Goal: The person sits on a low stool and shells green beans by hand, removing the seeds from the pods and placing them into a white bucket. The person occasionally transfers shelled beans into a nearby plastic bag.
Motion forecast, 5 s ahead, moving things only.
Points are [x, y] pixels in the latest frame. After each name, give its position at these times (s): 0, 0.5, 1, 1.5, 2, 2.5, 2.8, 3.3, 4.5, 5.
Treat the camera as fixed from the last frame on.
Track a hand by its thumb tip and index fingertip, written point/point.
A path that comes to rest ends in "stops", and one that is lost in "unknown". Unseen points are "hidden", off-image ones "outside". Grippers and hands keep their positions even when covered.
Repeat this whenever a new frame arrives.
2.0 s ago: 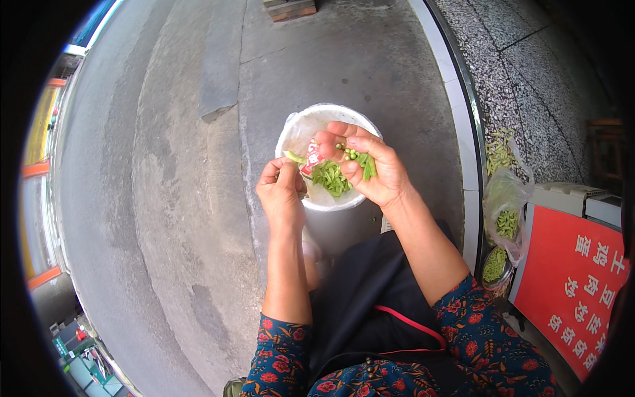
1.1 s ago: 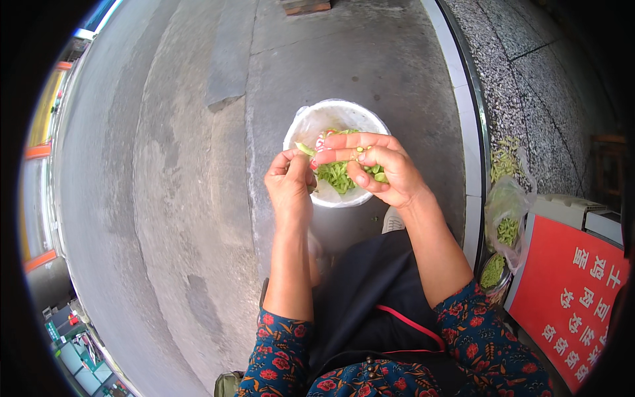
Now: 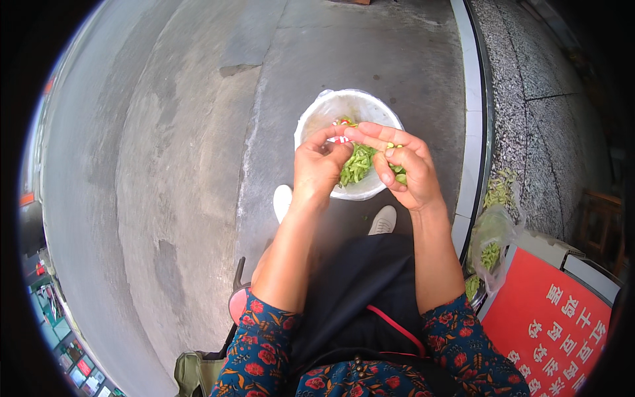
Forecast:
handful of shelled green beans: [397, 169] [459, 247] [466, 304] hidden hidden hidden hidden hidden hidden hidden
bunch of green bean pods: hidden [312, 161] [300, 161] [295, 159] [302, 163] [315, 147] [326, 151] [333, 166] hidden hidden
green bean pod: hidden hidden hidden hidden hidden hidden [346, 152] [357, 138] [369, 146] [356, 139]
left hand: [350, 142]/[352, 142] [326, 127]/[334, 126] [318, 131]/[323, 129] [306, 129]/[320, 127] [291, 128]/[310, 122] [292, 125]/[314, 110] [296, 123]/[329, 108] [340, 137]/[343, 132] [367, 157]/[365, 157] [351, 139]/[355, 142]
right hand: [390, 149]/[364, 127] [459, 227]/[453, 238] [475, 301]/[473, 298] [483, 306]/[480, 303] [466, 210]/[455, 185] [400, 146]/[393, 117] [353, 162]/[355, 141] [370, 149]/[368, 153] [381, 136]/[376, 158] [369, 147]/[363, 158]

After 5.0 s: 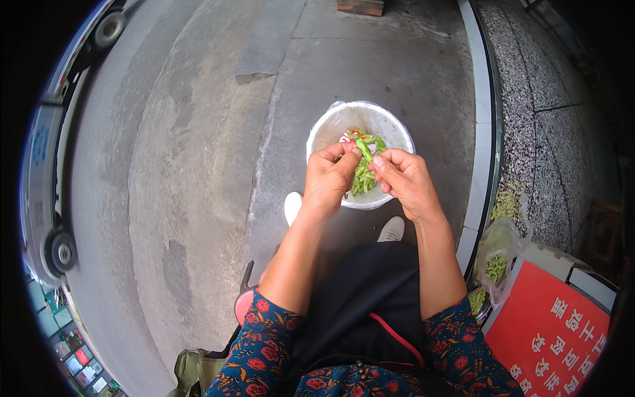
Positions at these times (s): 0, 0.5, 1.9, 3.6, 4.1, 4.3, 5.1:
bunch of green bean pods: hidden hidden hidden [332, 165] [342, 179] hidden hidden
left hand: [359, 150]/[363, 153] [367, 154]/[367, 160] [352, 157]/[348, 159] [314, 134]/[344, 125] [355, 151]/[359, 156] [360, 154]/[360, 155] [362, 151]/[368, 153]
right hand: [376, 158]/[370, 169] [374, 156]/[376, 166] [405, 133]/[376, 141] [360, 163]/[356, 150] [375, 152]/[371, 154] [375, 152]/[370, 153] [375, 156]/[372, 158]

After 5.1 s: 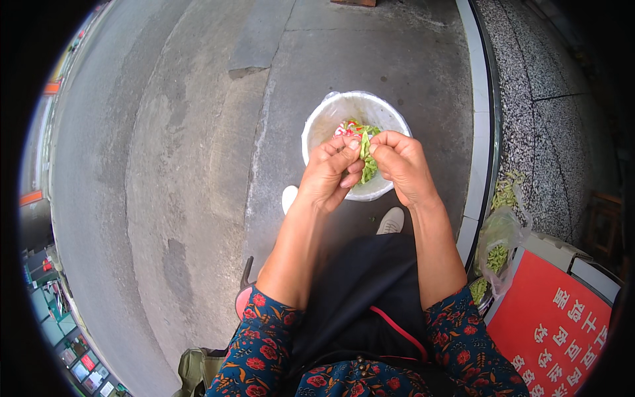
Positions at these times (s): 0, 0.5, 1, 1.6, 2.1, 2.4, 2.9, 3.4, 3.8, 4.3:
green bean pod: hidden hidden hidden hidden [344, 152] [349, 152] [349, 150] [355, 148] [359, 154] [366, 146]
handful of shelled green beans: hidden hidden [380, 158] [392, 149] [395, 152] [383, 157] [380, 158] [377, 159] [378, 160] hidden
left hand: [358, 141]/[365, 143] [359, 141]/[364, 145] [357, 141]/[364, 144] [348, 143]/[357, 143] [312, 126]/[349, 122] [316, 125]/[357, 122] [325, 128]/[360, 125] [347, 136]/[369, 127] [337, 132]/[355, 128] [359, 144]/[360, 144]
right hand: [372, 145]/[369, 148] [365, 144]/[371, 150] [357, 148]/[363, 152] [395, 138]/[386, 136] [371, 152]/[368, 140] [359, 157]/[355, 141] [355, 159]/[357, 160] [352, 157]/[357, 162] [356, 162]/[359, 157] [369, 151]/[376, 146]

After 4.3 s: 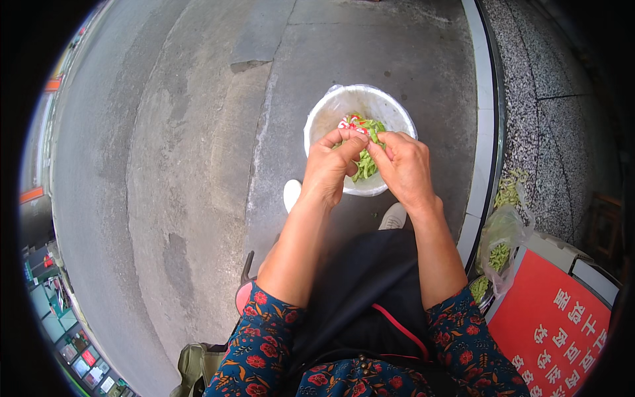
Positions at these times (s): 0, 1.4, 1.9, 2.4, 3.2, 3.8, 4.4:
green bean pod: [370, 140] [369, 148] [353, 132] [362, 141] [373, 142] hidden hidden
left hand: [362, 138]/[363, 138] [367, 150]/[364, 145] [347, 128]/[351, 135] [359, 132]/[362, 148] [359, 146]/[365, 153] [344, 122]/[362, 133] [327, 116]/[360, 115]
right hand: [372, 145]/[380, 140] [377, 148]/[378, 148] [381, 137]/[378, 127] [373, 144]/[371, 133] [384, 135]/[377, 132] [411, 128]/[400, 123] [367, 145]/[368, 143]

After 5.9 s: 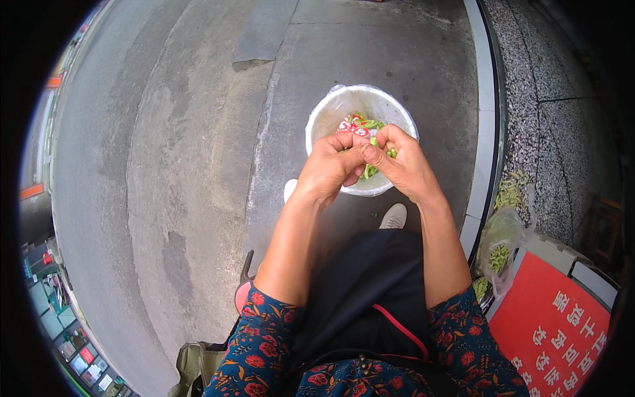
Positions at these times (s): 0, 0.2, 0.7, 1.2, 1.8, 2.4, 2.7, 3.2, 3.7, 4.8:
green bean pod: [373, 143] [370, 143] [370, 144] [364, 137] [367, 135] [390, 145] [385, 148] hidden hidden hidden
green bean pod: hidden hidden hidden hidden hidden hidden hidden [329, 138] [341, 139] [361, 132]
pale yellow-green bean pod: hidden hidden hidden hidden hidden hidden hidden [336, 142] [349, 145] [357, 156]
left hand: [370, 146]/[368, 149] [370, 148]/[367, 150] [363, 143]/[363, 145] [355, 136]/[355, 139] [354, 132]/[355, 138] [362, 139]/[358, 147] [368, 140]/[366, 145] [308, 114]/[347, 104] [331, 118]/[364, 113] [342, 121]/[372, 120]
right hand: [367, 144]/[377, 149] [375, 141]/[375, 152] [377, 137]/[370, 142] [376, 137]/[364, 131] [382, 142]/[365, 126] [393, 144]/[380, 140] [389, 144]/[373, 145] [403, 139]/[382, 127] [367, 145]/[363, 139] [374, 137]/[371, 126]

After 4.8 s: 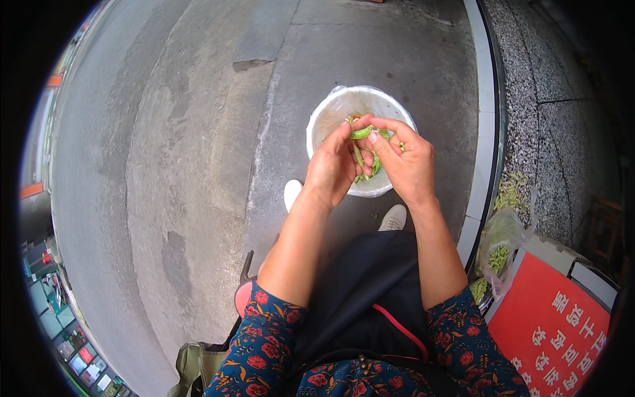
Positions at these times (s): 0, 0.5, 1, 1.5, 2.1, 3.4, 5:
green bean pod: [362, 133] [363, 128] [360, 132] [363, 131] [367, 134] [380, 156] hidden
pale yellow-green bean pod: [358, 157] hidden hidden hidden hidden hidden [354, 140]
left hand: [344, 122]/[373, 121] [360, 133]/[367, 137] [358, 133]/[361, 141] [361, 136]/[360, 142] [356, 128]/[357, 133] [369, 140]/[369, 144] [327, 113]/[354, 108]
right hand: [375, 138]/[372, 127] [375, 140]/[377, 127] [371, 145]/[375, 140] [375, 137]/[372, 136] [378, 137]/[380, 144] [380, 135]/[374, 155] [367, 149]/[365, 145]

